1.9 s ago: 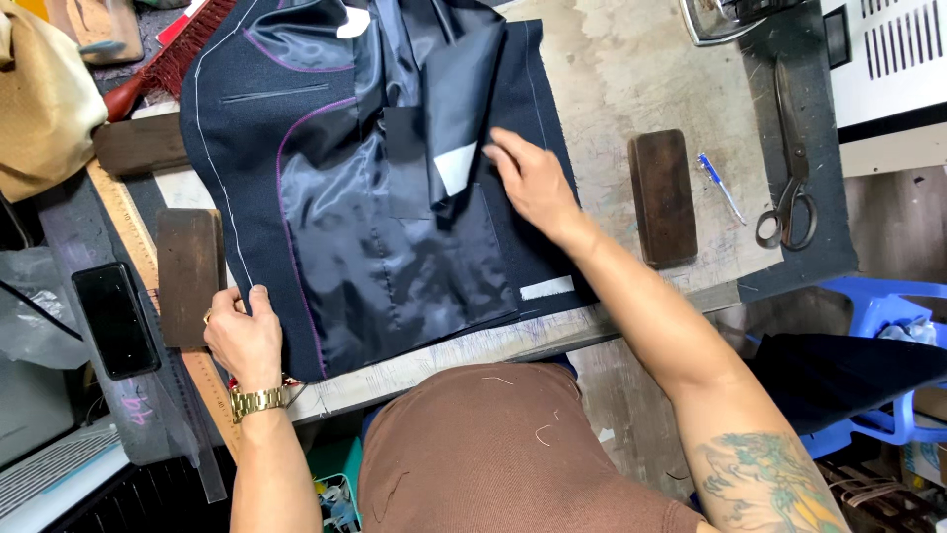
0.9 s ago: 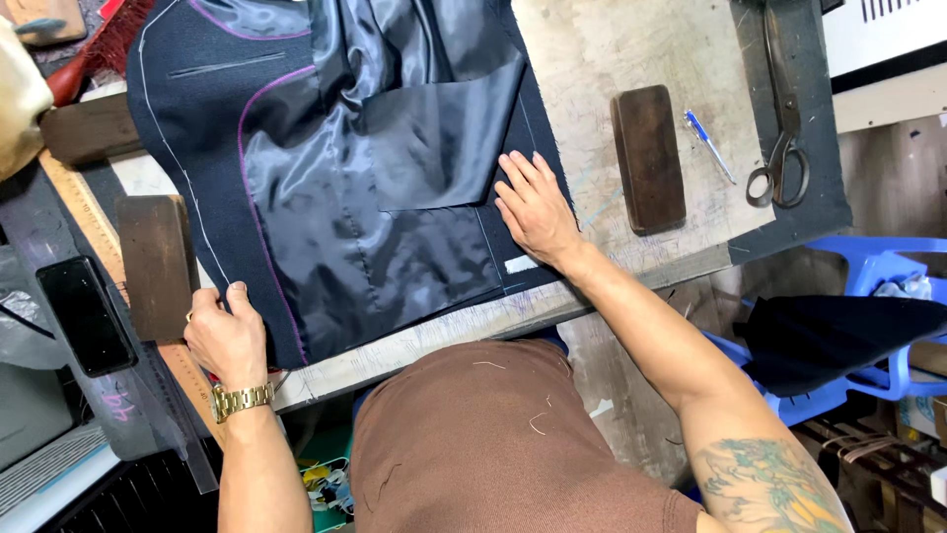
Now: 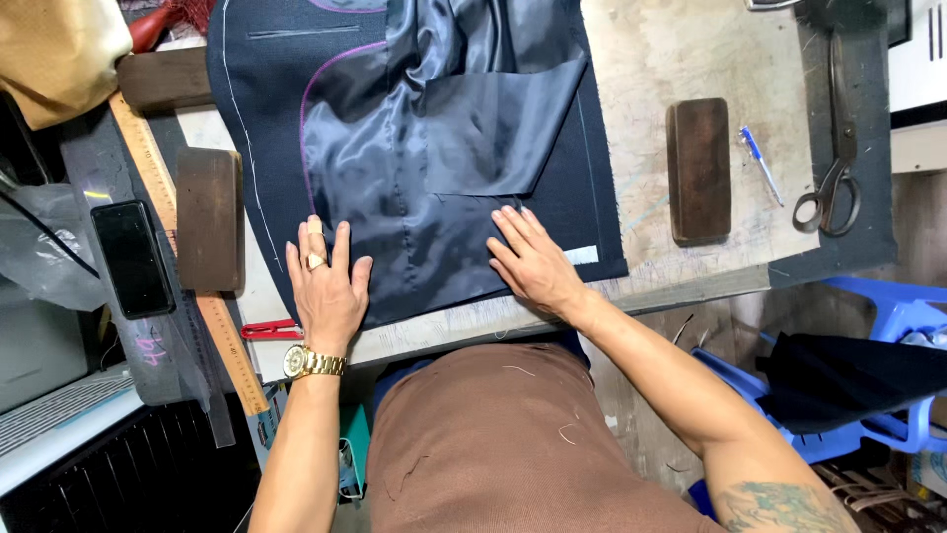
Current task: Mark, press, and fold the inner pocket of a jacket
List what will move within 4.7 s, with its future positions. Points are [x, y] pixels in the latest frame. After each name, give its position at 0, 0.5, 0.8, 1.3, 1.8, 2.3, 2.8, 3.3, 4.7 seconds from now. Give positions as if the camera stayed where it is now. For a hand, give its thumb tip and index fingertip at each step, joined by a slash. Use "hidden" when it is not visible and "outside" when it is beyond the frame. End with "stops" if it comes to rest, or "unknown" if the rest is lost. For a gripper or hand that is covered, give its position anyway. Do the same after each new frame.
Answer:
navy jacket with satin lining: [414, 148] [414, 148] [414, 148] [414, 148] [414, 148] [414, 148] [425, 126] [425, 115] [411, 136]
left hand: [366, 255]/[343, 224] [437, 279]/[429, 245] [447, 290]/[440, 254] [302, 342]/[297, 323] [282, 329]/[285, 320] [263, 323]/[269, 340] [479, 175]/[466, 156] [482, 193]/[481, 186] [491, 224]/[488, 223]
right hand: [487, 259]/[487, 239] [482, 331]/[478, 321] [517, 317]/[516, 304] [522, 310]/[522, 299] [519, 292]/[520, 285] [527, 251]/[532, 240] [534, 245]/[544, 229] [595, 190]/[598, 159] [609, 55]/[615, 46]

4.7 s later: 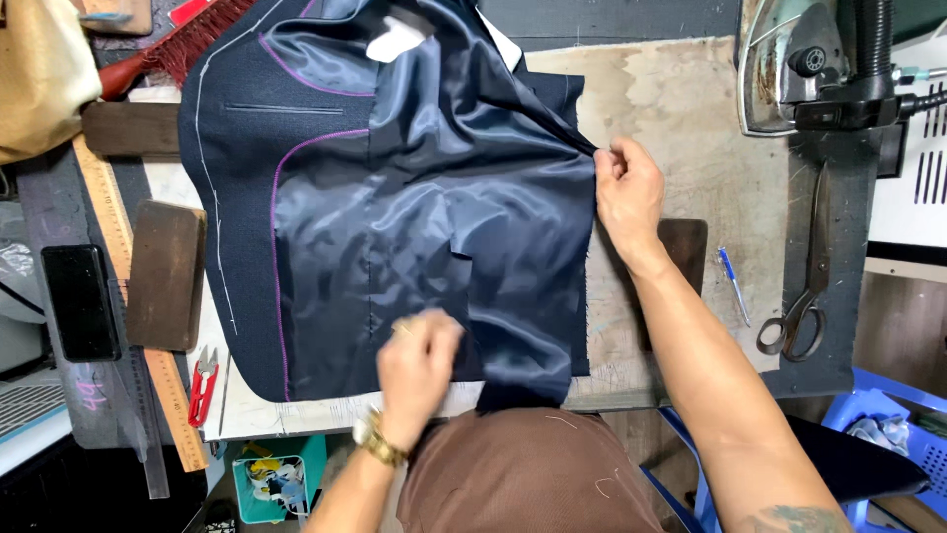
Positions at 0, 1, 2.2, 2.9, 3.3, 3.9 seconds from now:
left hand: [454, 324]/[452, 322] [455, 259]/[460, 220] [468, 275]/[470, 241] [464, 278]/[468, 244] [462, 275]/[465, 242] [438, 228]/[444, 193]
right hand: [600, 158]/[607, 150] [480, 278]/[478, 255] [502, 372]/[506, 365] [540, 111]/[556, 95] [579, 73]/[584, 80] [501, 296]/[516, 271]

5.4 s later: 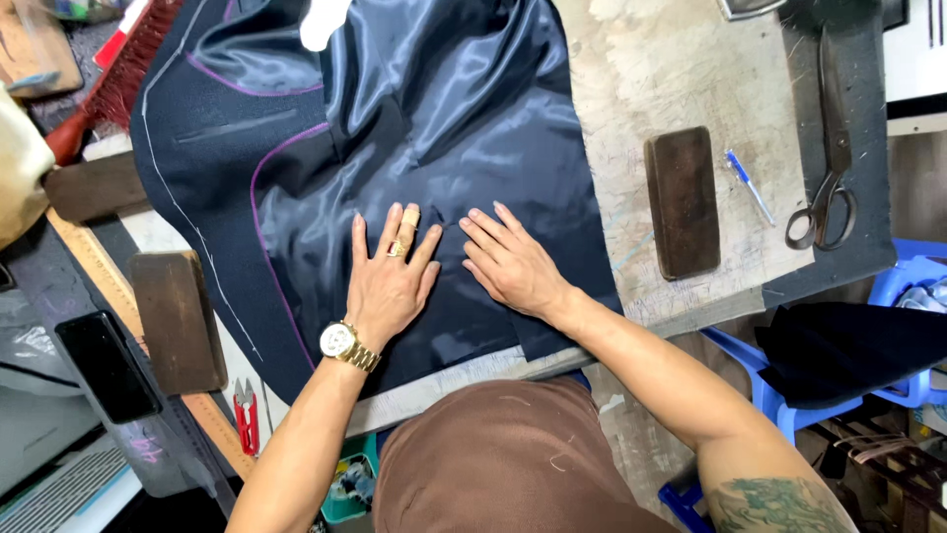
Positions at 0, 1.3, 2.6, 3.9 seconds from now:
left hand: [438, 261]/[440, 226] [463, 250]/[468, 209] [473, 257]/[479, 217] [401, 281]/[393, 254]
right hand: [458, 260]/[462, 242] [490, 252]/[489, 241] [541, 370]/[538, 358] [458, 244]/[462, 232]

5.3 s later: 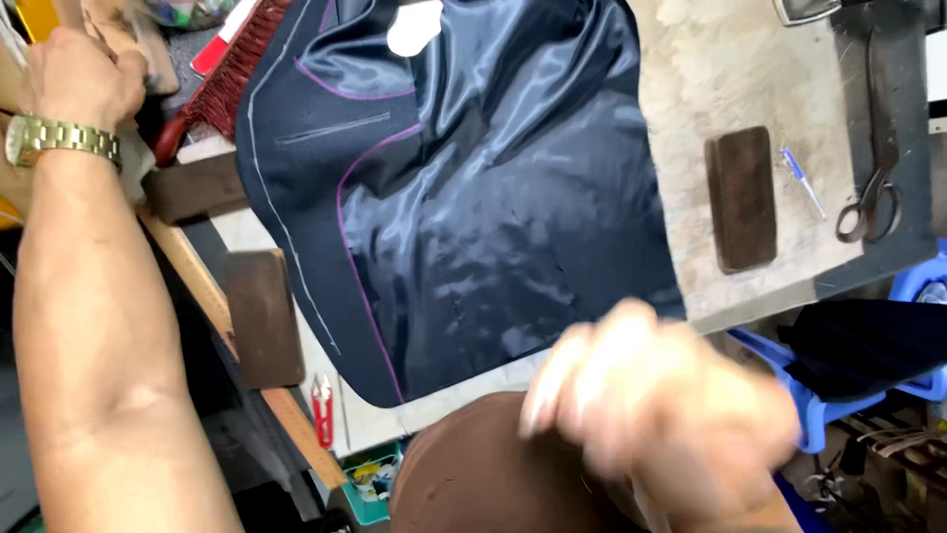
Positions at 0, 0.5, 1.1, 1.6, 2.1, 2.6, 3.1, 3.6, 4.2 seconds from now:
blue tailor's chalk: hidden hidden [182, 111] [480, 197] [500, 193] [513, 191] [514, 192] [515, 193] [496, 305]
right hand: [609, 408]/[649, 409] [602, 279]/[606, 273] [581, 213]/[572, 216] [594, 198]/[571, 206] [602, 193]/[570, 198] [601, 192]/[569, 198] [600, 193]/[567, 200] [600, 193]/[567, 200] [501, 308]/[492, 306]

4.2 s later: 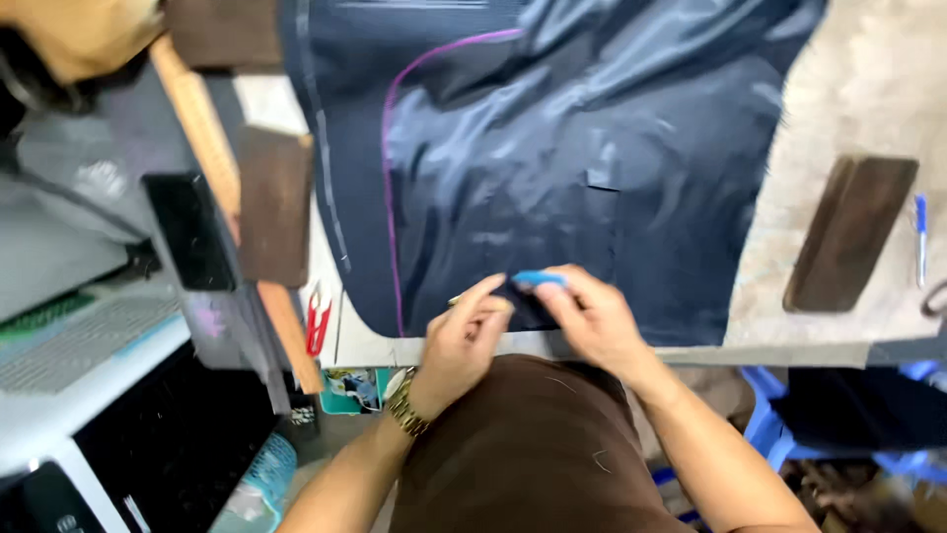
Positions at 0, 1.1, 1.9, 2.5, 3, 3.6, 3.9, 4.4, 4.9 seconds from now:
blue tailor's chalk: [539, 278] [628, 213] [605, 224] [640, 222] [691, 201] stops
clear plastic ruler: [254, 329] [268, 337] [626, 151] [631, 141] [634, 150] [629, 143] [630, 138] stops
left hand: [494, 311]/[498, 281] [257, 307]/[251, 315] [625, 149]/[637, 140] [580, 160]/[596, 145] [581, 148]/[597, 147] [581, 152]/[616, 158] stops
right hand: [543, 284]/[533, 277] [628, 221]/[627, 200] [599, 229]/[609, 214] [631, 224]/[641, 212] [686, 203]/[691, 193] stops

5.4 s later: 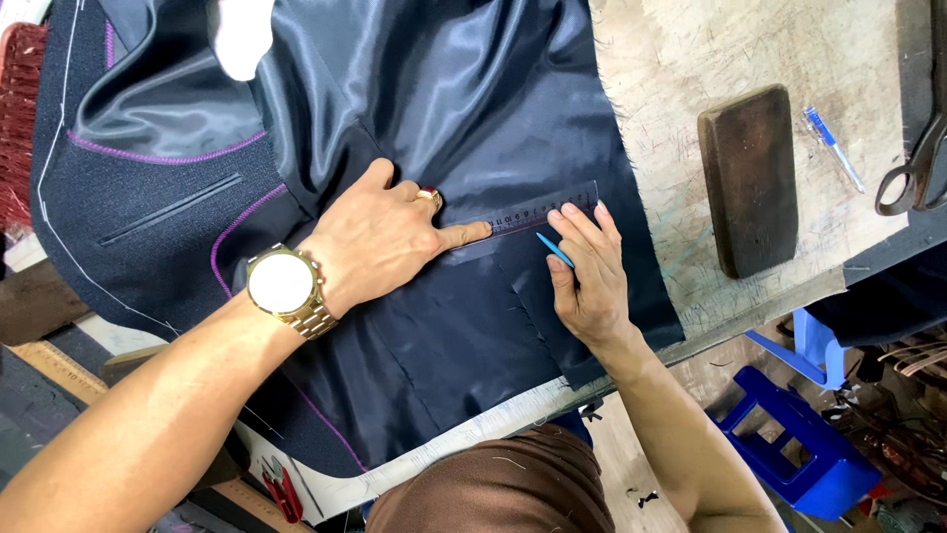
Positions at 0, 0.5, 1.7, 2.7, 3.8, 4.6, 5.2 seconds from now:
blue tailor's chalk: [555, 250] [555, 249] [456, 268] [545, 248] [539, 226] [539, 224] [521, 246]
clear plastic ruler: [453, 234] [454, 232] [449, 228] [454, 232] [414, 220] stops
left hand: [428, 234]/[487, 227] [425, 233]/[488, 226] [421, 240]/[464, 234] [428, 236]/[481, 225] [471, 266]/[489, 244] stops
right hand: [548, 252]/[552, 245] [549, 252]/[552, 243] [467, 265]/[450, 259] [566, 245]/[554, 239] [535, 228]/[528, 230] [536, 225]/[530, 228] [519, 241]/[517, 250]

